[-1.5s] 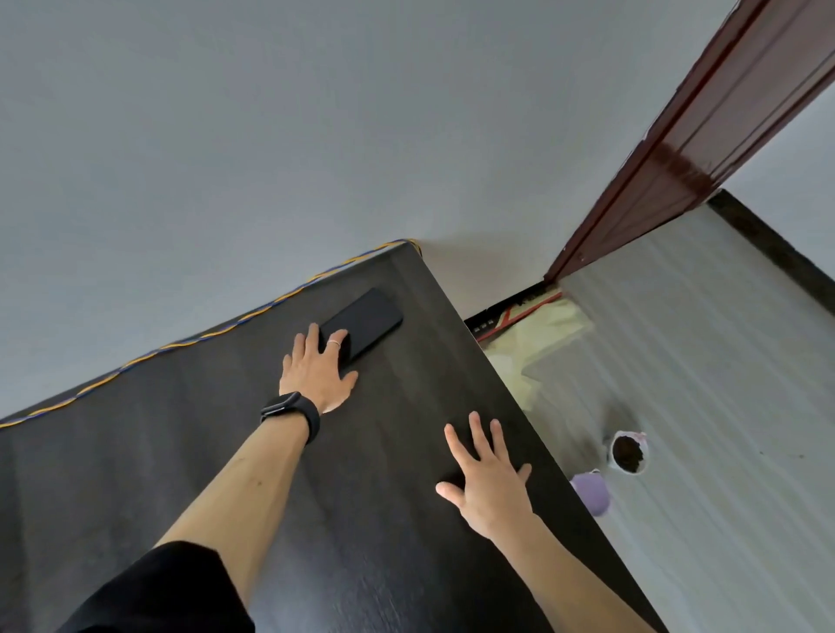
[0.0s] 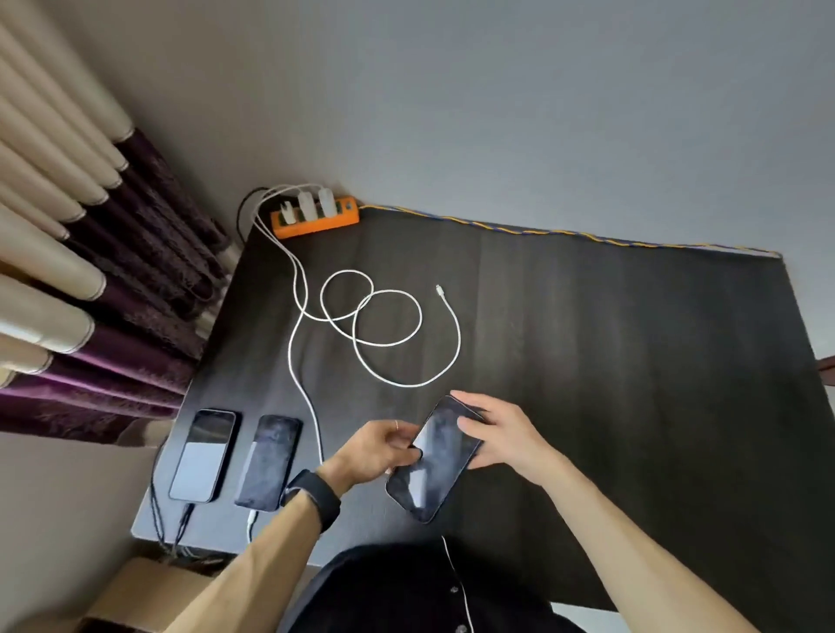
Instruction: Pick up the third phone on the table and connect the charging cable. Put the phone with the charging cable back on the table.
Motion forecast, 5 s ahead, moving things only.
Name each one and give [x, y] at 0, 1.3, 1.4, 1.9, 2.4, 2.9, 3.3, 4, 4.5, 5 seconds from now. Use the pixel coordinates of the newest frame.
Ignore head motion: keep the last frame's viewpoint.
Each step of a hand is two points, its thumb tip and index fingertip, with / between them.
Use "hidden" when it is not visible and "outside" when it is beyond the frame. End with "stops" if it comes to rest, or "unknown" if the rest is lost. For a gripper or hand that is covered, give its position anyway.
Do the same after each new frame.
black smartphone: [436, 458] [351, 388] [363, 401] [390, 512] [364, 554] [325, 563] [338, 582] [374, 562] [337, 501] [363, 479]
white charging cable: [372, 313] [333, 323] [337, 344] [380, 459] [343, 528] [280, 539] [285, 534] [318, 502] [356, 422] [407, 390]
left hand: [417, 455]/[424, 443] [336, 399]/[347, 390] [346, 409]/[361, 397] [376, 531]/[381, 514] [352, 581]/[360, 554] [307, 590]/[322, 557] [319, 595]/[332, 582] [355, 591]/[344, 557] [314, 530]/[324, 504] [344, 490]/[343, 463]
right hand: [459, 424]/[452, 397] [476, 403]/[462, 385] [476, 412]/[454, 408] [461, 583]/[447, 588] outside outside outside outside [405, 559]/[402, 560] [470, 466]/[469, 464]

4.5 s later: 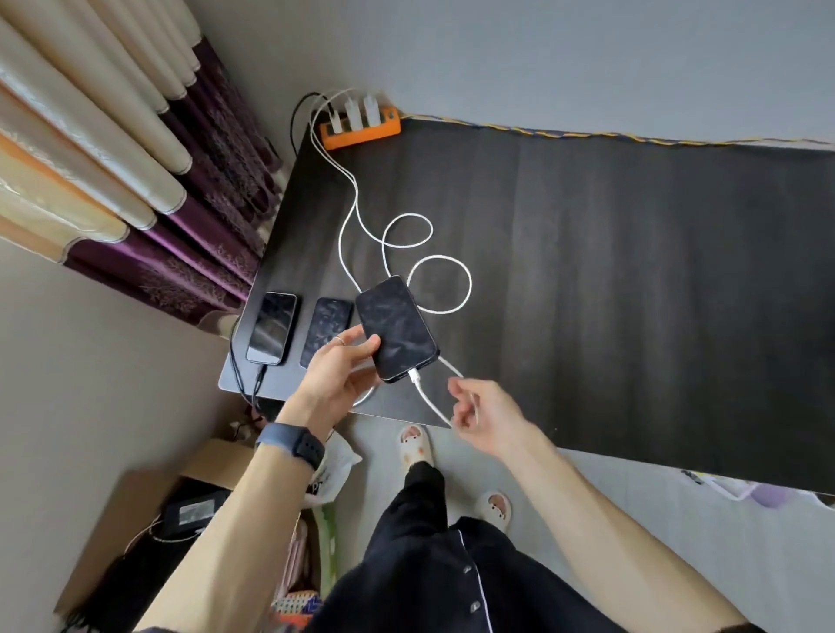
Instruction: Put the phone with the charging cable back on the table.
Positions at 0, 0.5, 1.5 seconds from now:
black smartphone: [397, 328] [413, 347] [397, 336]
white charging cable: [410, 281] [454, 271] [448, 274]
left hand: [379, 345]/[385, 332] [397, 352]/[394, 337] [419, 372]/[384, 326]
right hand: [452, 389]/[450, 388] [510, 331]/[509, 329] [479, 378]/[492, 350]

